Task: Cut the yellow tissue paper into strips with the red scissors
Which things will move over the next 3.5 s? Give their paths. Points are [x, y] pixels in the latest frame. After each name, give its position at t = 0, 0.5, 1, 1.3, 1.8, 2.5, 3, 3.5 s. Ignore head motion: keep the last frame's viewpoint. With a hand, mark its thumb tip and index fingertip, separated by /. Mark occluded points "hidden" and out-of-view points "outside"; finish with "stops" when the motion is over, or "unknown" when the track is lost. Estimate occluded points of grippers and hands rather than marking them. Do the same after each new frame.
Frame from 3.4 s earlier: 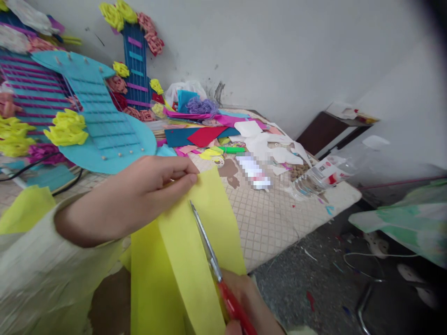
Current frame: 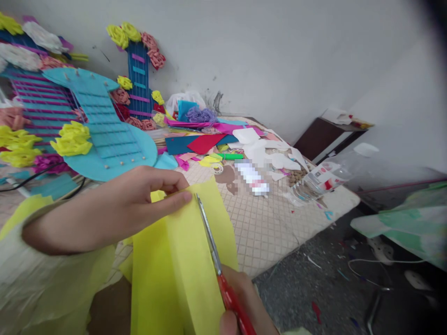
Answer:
red and yellow handled scissors: [220, 274] [220, 273] [220, 271] [220, 272] [220, 270] [217, 261] [244, 226] [279, 226]
yellow tissue paper sheet: [193, 253] [194, 253] [194, 254] [194, 254] [193, 254] [191, 255] [186, 252] [202, 245]
yellow tissue paper strip: hidden hidden hidden hidden hidden [221, 227] [248, 310] [260, 277]
left hand: [191, 197]/[176, 211] [193, 194]/[177, 209] [196, 196]/[180, 213] [195, 196]/[180, 213] [196, 199]/[180, 214] [197, 201]/[178, 214] [183, 178]/[177, 188] [191, 169]/[189, 166]
right hand: [207, 325]/[209, 317] [215, 310]/[210, 317] [225, 302]/[212, 313] [227, 303]/[212, 313] [225, 312]/[208, 309] [222, 302]/[213, 301] [256, 231]/[232, 248] [265, 227]/[259, 239]

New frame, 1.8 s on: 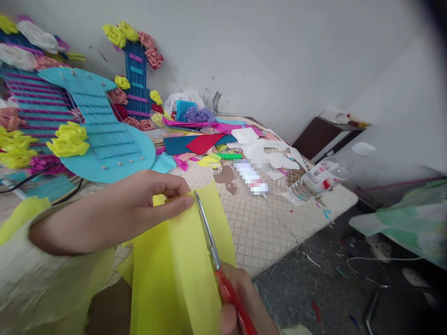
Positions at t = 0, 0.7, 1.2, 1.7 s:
red and yellow handled scissors: [219, 271] [216, 262] [243, 226] [278, 226]
yellow tissue paper sheet: [192, 255] [190, 256] [185, 252] [201, 246]
yellow tissue paper strip: hidden [220, 227] [248, 311] [260, 277]
left hand: [195, 200]/[179, 215] [196, 202]/[177, 215] [182, 179]/[176, 189] [190, 170]/[188, 166]
right hand: [224, 313]/[207, 310] [221, 304]/[212, 302] [255, 231]/[231, 248] [264, 227]/[258, 239]

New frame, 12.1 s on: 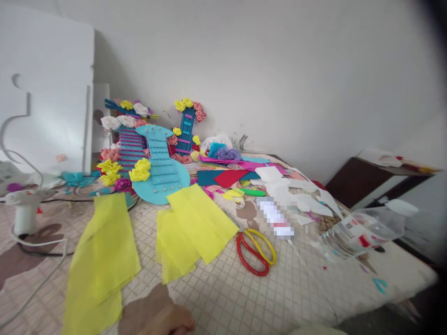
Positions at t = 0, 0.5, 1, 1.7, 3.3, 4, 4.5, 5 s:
red and yellow handled scissors: [250, 246] [250, 246] [250, 246] [250, 246] [212, 187] [205, 201] [202, 208] [204, 207]
yellow tissue paper sheet: [203, 221] [198, 221] [206, 215] [216, 215] [165, 171] [167, 173] [173, 180] [177, 182]

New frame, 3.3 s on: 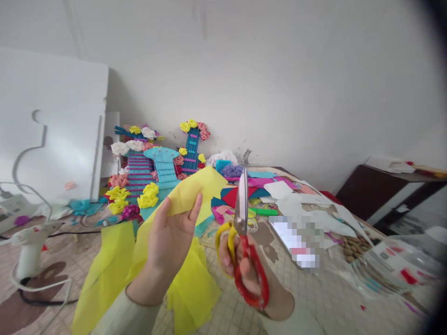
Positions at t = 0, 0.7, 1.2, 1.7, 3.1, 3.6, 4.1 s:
red and yellow handled scissors: [242, 240] [230, 248] [224, 252] [227, 252] hidden hidden [229, 251]
yellow tissue paper sheet: [178, 205] [173, 209] [178, 216] [181, 219] [184, 220] stops
left hand: [171, 196]/[179, 185] [177, 199]/[189, 183] [188, 208]/[195, 193] [192, 211]/[201, 198] [196, 217]/[204, 200] stops

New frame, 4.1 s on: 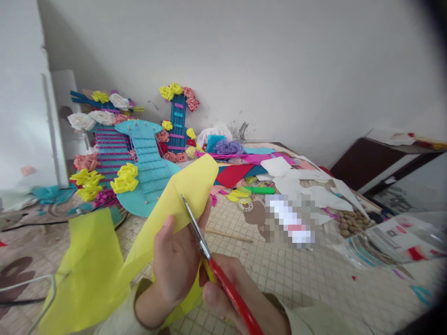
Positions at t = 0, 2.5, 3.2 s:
red and yellow handled scissors: [210, 260] [217, 256] [225, 253]
yellow tissue paper sheet: [171, 205] hidden [189, 205]
right hand: [200, 293]/[217, 293] [212, 279]/[220, 289] [223, 277]/[216, 283]

